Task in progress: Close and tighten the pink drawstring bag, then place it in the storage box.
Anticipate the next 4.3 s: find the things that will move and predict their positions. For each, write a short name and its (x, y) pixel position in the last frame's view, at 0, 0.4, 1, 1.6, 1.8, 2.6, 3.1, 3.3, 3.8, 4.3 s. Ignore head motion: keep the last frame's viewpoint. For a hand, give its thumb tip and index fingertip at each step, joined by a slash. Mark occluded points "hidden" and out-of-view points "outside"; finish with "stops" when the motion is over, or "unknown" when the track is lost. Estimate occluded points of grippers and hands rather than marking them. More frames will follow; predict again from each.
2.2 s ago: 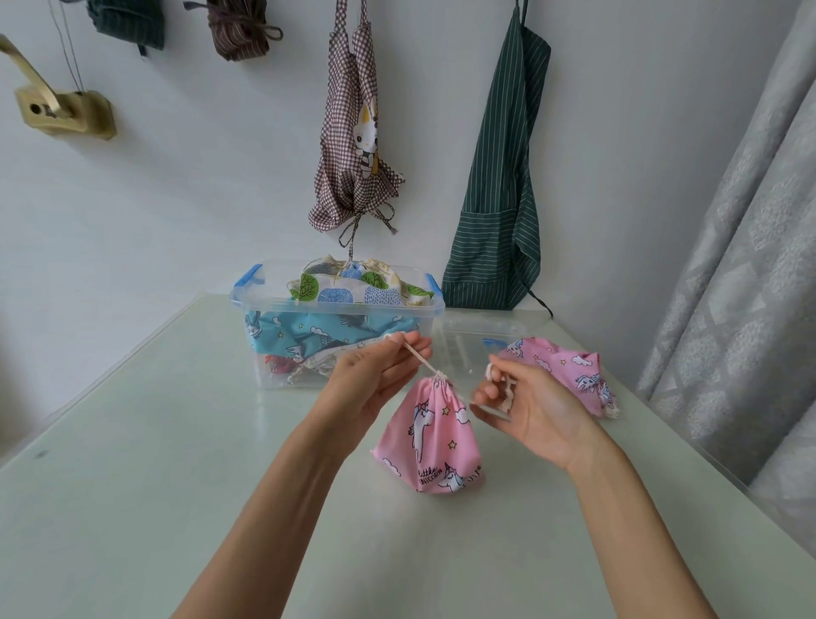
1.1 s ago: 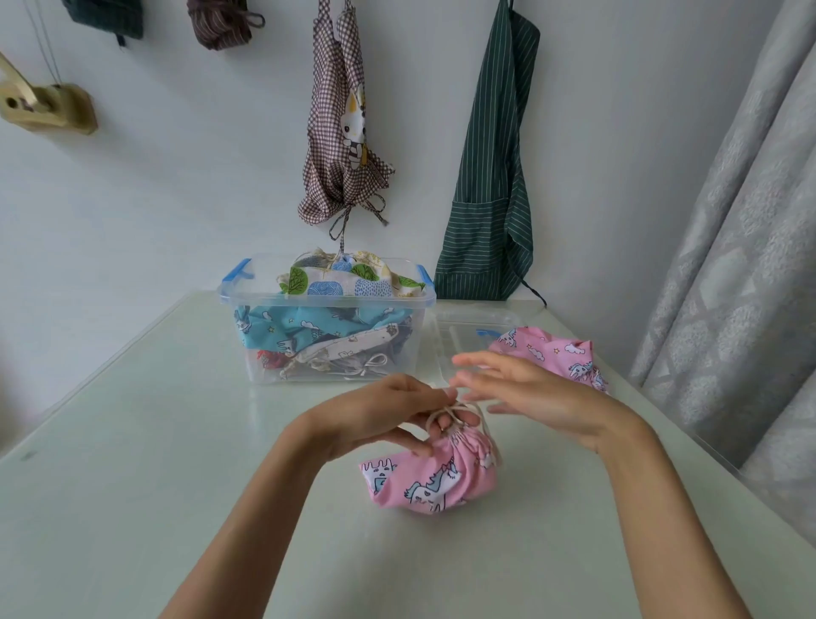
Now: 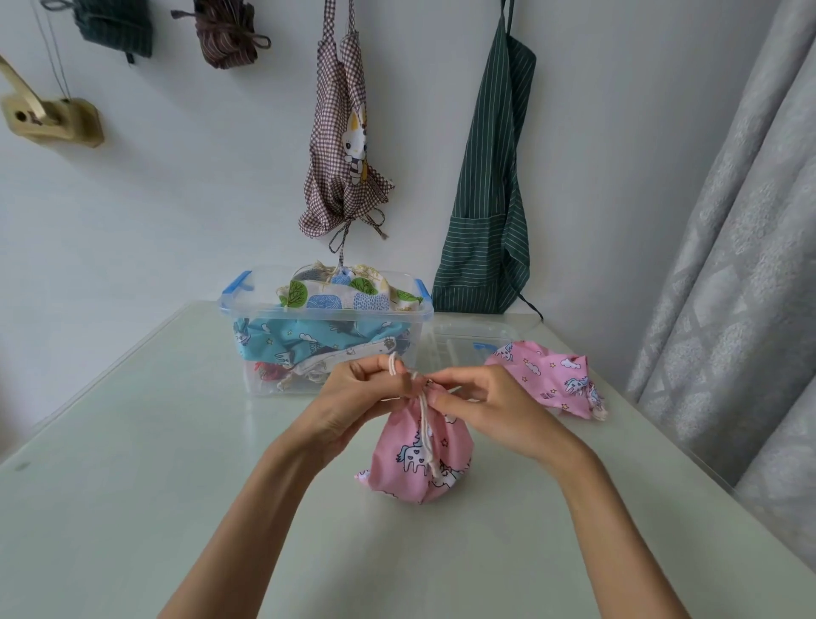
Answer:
small pink unicorn drawstring bag: (420, 453) (417, 451) (415, 457) (414, 473) (414, 469) (408, 526) (370, 380) (329, 251) (308, 312) (306, 338)
left hand: (420, 395)/(416, 381) (412, 370)/(405, 352) (409, 379)/(415, 371) (386, 402)/(377, 408) (386, 391)/(373, 400) (387, 510)/(381, 480) (343, 381)/(349, 356) (301, 242)/(301, 224) (313, 299)/(310, 300) (306, 318)/(291, 309)
right hand: (421, 392)/(406, 384) (407, 394)/(405, 391) (427, 375)/(424, 371) (447, 417)/(448, 425) (441, 416)/(441, 423) (412, 482)/(406, 441) (394, 384)/(360, 334) (357, 248)/(333, 212) (320, 291)/(317, 279) (354, 308)/(364, 321)

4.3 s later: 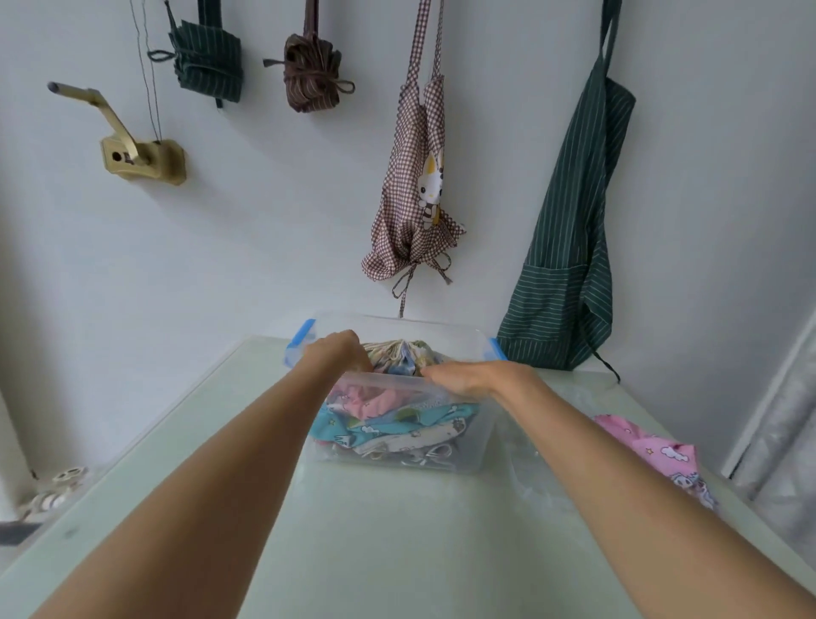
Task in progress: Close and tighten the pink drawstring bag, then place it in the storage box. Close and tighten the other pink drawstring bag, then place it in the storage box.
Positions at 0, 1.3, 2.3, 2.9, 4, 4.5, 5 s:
small pink unicorn drawstring bag: (369, 400) (367, 380) stops
larger pink unicorn drawstring bag: (660, 459) (646, 459) outside outside outside outside outside
left hand: (368, 375)/(351, 362) (593, 449)/(577, 437) (451, 597)/(459, 568) outside outside outside outside
right hand: (423, 371)/(430, 382) (688, 462)/(691, 461) outside outside outside outside outside

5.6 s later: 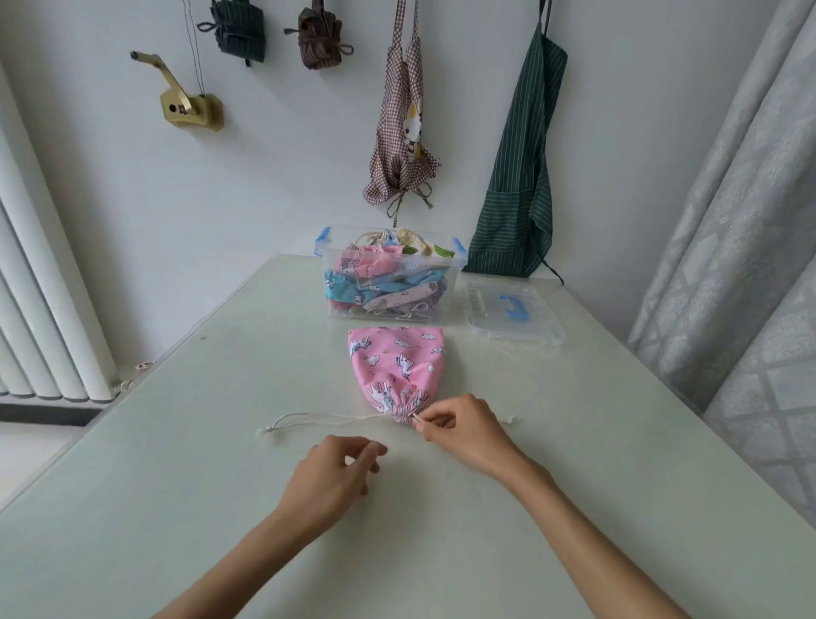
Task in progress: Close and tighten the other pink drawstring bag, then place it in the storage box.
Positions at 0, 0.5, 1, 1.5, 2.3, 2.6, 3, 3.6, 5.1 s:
larger pink unicorn drawstring bag: (396, 369) (396, 352) (407, 331) (409, 347) (420, 355) (418, 359) (411, 349) (417, 333) (425, 336)
left hand: (377, 441)/(389, 451) (374, 371)/(375, 377) (378, 279)/(389, 285) (392, 287)/(399, 288) (466, 323)/(471, 344) (468, 323)/(457, 353) (451, 302)/(439, 325) (438, 299)/(444, 294) (437, 290)/(446, 304)
right hand: (415, 423)/(413, 423) (411, 384)/(406, 386) (425, 304)/(423, 305) (435, 324)/(436, 334) (477, 274)/(494, 299) (461, 273)/(451, 277) (453, 328)/(447, 333) (441, 312)/(443, 325) (455, 291)/(476, 302)

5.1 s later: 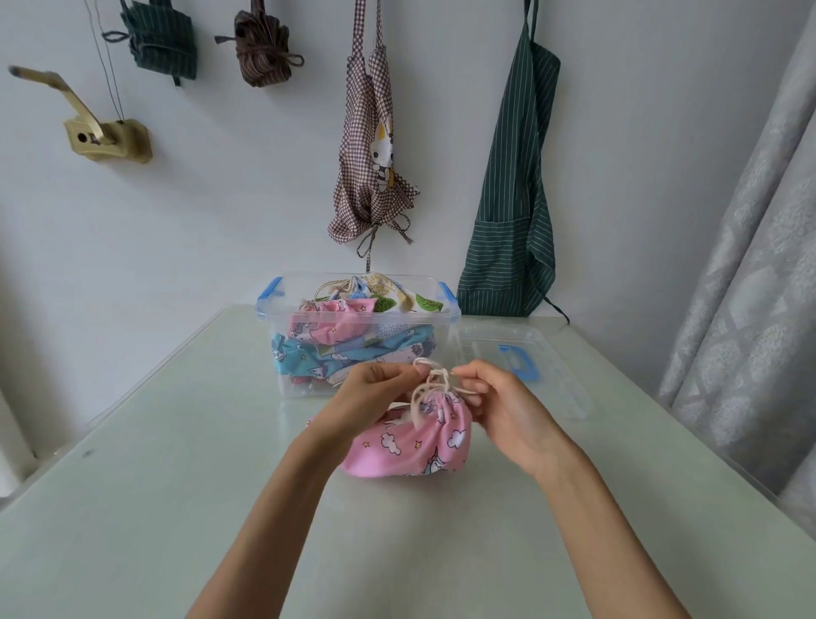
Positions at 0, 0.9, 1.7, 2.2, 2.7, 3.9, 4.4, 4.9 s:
larger pink unicorn drawstring bag: (411, 442) (410, 418) (408, 467) (412, 481) (411, 465) (412, 437) (406, 443) (411, 437)
left hand: (424, 370)/(438, 388) (402, 334)/(418, 339) (453, 391)/(461, 404) (483, 432)/(480, 457) (461, 394)/(464, 428) (429, 391)/(432, 381) (435, 382)/(426, 373) (429, 381)/(428, 370)
right hand: (450, 369)/(484, 391) (511, 338)/(520, 363) (493, 337)/(511, 365) (459, 348)/(447, 352) (465, 420)/(460, 423) (435, 394)/(432, 404) (444, 376)/(430, 379) (448, 372)/(444, 379)

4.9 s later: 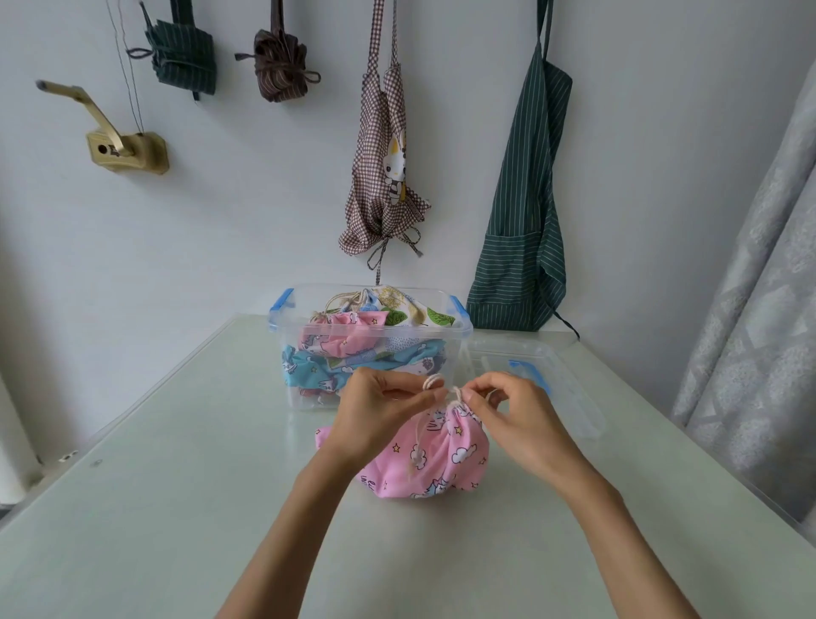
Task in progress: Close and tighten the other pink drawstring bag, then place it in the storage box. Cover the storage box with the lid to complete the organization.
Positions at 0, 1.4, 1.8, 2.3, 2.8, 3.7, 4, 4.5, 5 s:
larger pink unicorn drawstring bag: (425, 456) (409, 464) (406, 488) (368, 262) (377, 290) (367, 317) stops
clear plastic lid with blue handle: (529, 379) (529, 379) (529, 379) (529, 379) (529, 379) (529, 379) (529, 379) (533, 374) (561, 202)
left hand: (443, 397)/(441, 386) (382, 473)/(384, 423) (377, 470)/(397, 438) (343, 247)/(351, 233) (380, 294)/(365, 288) (444, 289)/(457, 295) (483, 313)/(499, 308) (495, 401)/(481, 413) (505, 229)/(468, 253)
right hand: (462, 388)/(458, 395) (420, 479)/(421, 410) (431, 489)/(416, 467) (401, 267)/(392, 234) (393, 288)/(384, 262) (527, 302)/(509, 291) (537, 398)/(530, 397) (554, 425)/(554, 419) (634, 129)/(652, 118)

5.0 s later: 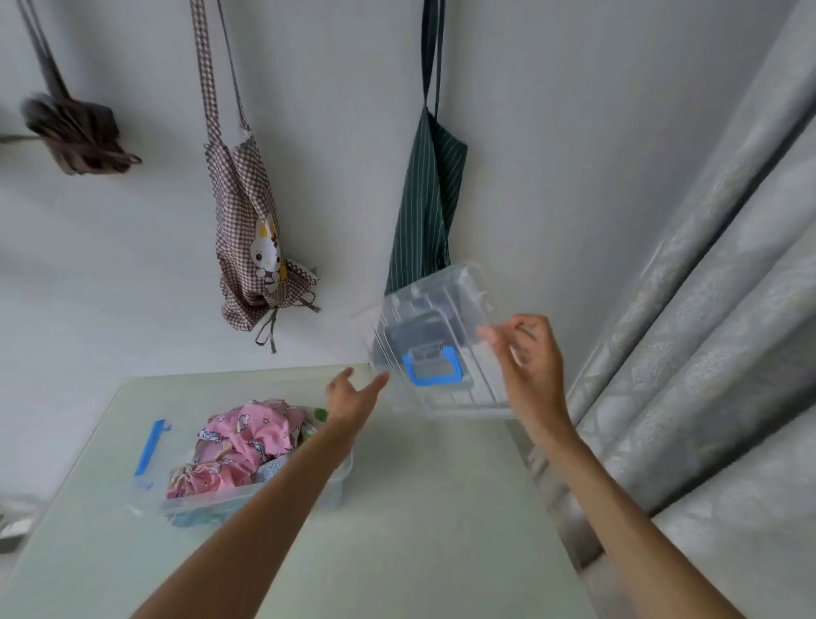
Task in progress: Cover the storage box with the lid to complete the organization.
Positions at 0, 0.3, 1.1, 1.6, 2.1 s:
clear plastic lid with blue handle: (433, 347) (327, 346) (259, 419) (263, 433) (269, 438)
left hand: (381, 367)/(351, 370) (229, 361)/(216, 368) (144, 440)/(148, 429) (152, 462)/(143, 439) (165, 462)/(157, 480)
right hand: (490, 329)/(505, 328) (415, 323)/(421, 320) (332, 406)/(348, 382) (336, 412)/(351, 386) (332, 427)/(356, 439)

